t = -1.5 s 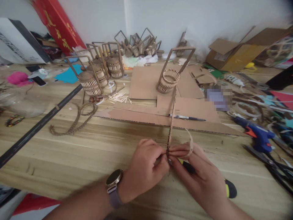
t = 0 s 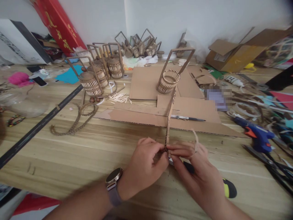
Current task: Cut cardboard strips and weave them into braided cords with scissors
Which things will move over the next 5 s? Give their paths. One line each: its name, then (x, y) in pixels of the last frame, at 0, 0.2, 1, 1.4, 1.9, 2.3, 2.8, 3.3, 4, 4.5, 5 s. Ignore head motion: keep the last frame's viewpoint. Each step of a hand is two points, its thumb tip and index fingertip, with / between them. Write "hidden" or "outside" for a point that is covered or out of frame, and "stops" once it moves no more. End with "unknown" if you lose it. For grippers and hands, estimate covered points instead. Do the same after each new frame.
left hand: (165, 153)/(168, 158) (162, 152)/(164, 162) (164, 152)/(164, 164) (161, 151)/(163, 160) (163, 154)/(164, 163) (162, 151)/(163, 161) (162, 152)/(163, 162) (164, 149)/(164, 162) (162, 153)/(159, 166) (162, 150)/(165, 158) (161, 151)/(161, 163)

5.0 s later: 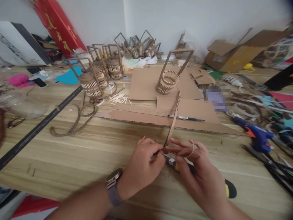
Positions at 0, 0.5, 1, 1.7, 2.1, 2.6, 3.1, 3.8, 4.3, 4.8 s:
narrow corrugated cardboard strip with peeling layers: (169, 134) (162, 127) (159, 127) (168, 132) (168, 131) (169, 132) (168, 132) (169, 133) stops
black and yellow utility knife: (195, 172) (193, 169) (186, 151) (189, 158) (190, 159) (190, 159) (190, 162) (191, 164) stops
left hand: (161, 152)/(161, 163) (156, 139)/(160, 151) (153, 136)/(155, 147) (161, 144)/(159, 159) (161, 145)/(157, 160) (161, 145)/(156, 162) stops
right hand: (177, 155)/(170, 152) (170, 168)/(172, 157) (178, 150)/(171, 140) (176, 156)/(164, 142) (177, 157)/(162, 142) (176, 157)/(161, 144) (176, 159)/(160, 144) (181, 158)/(161, 146) (177, 159)/(161, 139) (178, 160)/(161, 141)

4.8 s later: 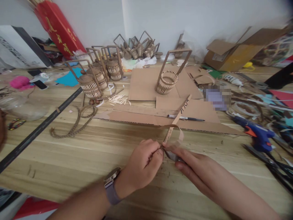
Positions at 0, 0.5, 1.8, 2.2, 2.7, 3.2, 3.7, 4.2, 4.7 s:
narrow corrugated cardboard strip with peeling layers: (169, 133) (169, 133) (166, 132) (167, 135) (173, 137) (170, 137) (164, 126) (165, 127) (173, 132)
black and yellow utility knife: (189, 165) (189, 165) (188, 180) (189, 179) (189, 179) (189, 179) (188, 173) (188, 162) (188, 164)
left hand: (160, 148)/(155, 164) (161, 148)/(156, 164) (161, 147)/(161, 156) (166, 156)/(168, 164) (168, 160)/(172, 166) (166, 155)/(166, 164) (154, 136)/(154, 147) (156, 139)/(156, 149) (160, 143)/(159, 154)
right hand: (177, 160)/(160, 141) (177, 159)/(159, 141) (169, 160)/(169, 159) (173, 155)/(172, 154) (178, 153)/(178, 161) (174, 154)/(172, 157) (170, 166)/(170, 165) (175, 154)/(166, 137) (174, 155)/(163, 144)

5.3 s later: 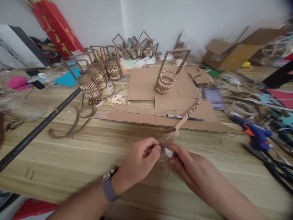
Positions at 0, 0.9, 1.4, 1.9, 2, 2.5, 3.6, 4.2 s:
narrow corrugated cardboard strip with peeling layers: (173, 132) (169, 133) (170, 133) (169, 132) (168, 132) (168, 133) (165, 132) (165, 132)
black and yellow utility knife: (187, 165) (194, 180) (196, 181) (191, 176) (191, 176) (193, 177) (192, 176) (184, 183)
left hand: (160, 148)/(159, 158) (166, 151)/(166, 165) (163, 151)/(165, 161) (161, 148)/(161, 159) (161, 148)/(161, 159) (161, 150)/(162, 162) (164, 146)/(164, 163) (157, 143)/(158, 156)
right hand: (172, 157)/(164, 152) (173, 153)/(167, 158) (176, 150)/(166, 149) (172, 158)/(162, 144) (172, 158)/(162, 144) (174, 158)/(164, 143) (172, 156)/(162, 154) (167, 161)/(165, 158)

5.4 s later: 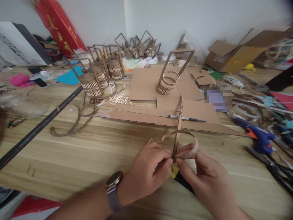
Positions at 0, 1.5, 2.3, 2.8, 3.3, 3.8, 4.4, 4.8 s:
narrow corrugated cardboard strip with peeling layers: (177, 139) (168, 137) (165, 138) (161, 126) (161, 125) (172, 134) stops
black and yellow utility knife: (187, 183) (187, 183) (187, 183) (187, 177) (190, 160) (191, 165) stops
left hand: (171, 159)/(168, 172) (173, 159)/(172, 167) (169, 158)/(168, 170) (155, 136)/(158, 147) (153, 133)/(155, 145) (161, 142)/(159, 158) stops
right hand: (179, 156)/(177, 162) (177, 153)/(175, 157) (176, 154)/(173, 157) (171, 176)/(169, 160) (179, 155)/(171, 144) (177, 158)/(164, 143) stops

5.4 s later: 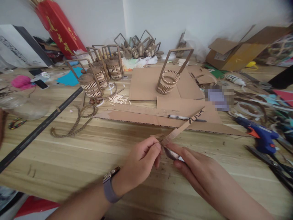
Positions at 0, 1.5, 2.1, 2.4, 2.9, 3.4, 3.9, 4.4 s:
narrow corrugated cardboard strip with peeling layers: (173, 134) (175, 135) (167, 133) (166, 132) (165, 132) (164, 139) (163, 140) (168, 140)
black and yellow utility knife: (190, 165) (191, 166) (195, 173) (191, 169) (186, 182) (189, 183) stops
left hand: (160, 143)/(157, 159) (162, 146)/(159, 162) (163, 149)/(162, 163) (160, 146)/(159, 158) (160, 144)/(161, 153) (168, 156)/(170, 167) (169, 158)/(170, 167) (173, 163)/(174, 169)
right hand: (176, 159)/(162, 146) (176, 160)/(163, 151) (178, 161)/(163, 143) (177, 161)/(164, 144) (170, 166)/(166, 160) (174, 158)/(171, 155) (177, 156)/(172, 159) (181, 156)/(179, 164)

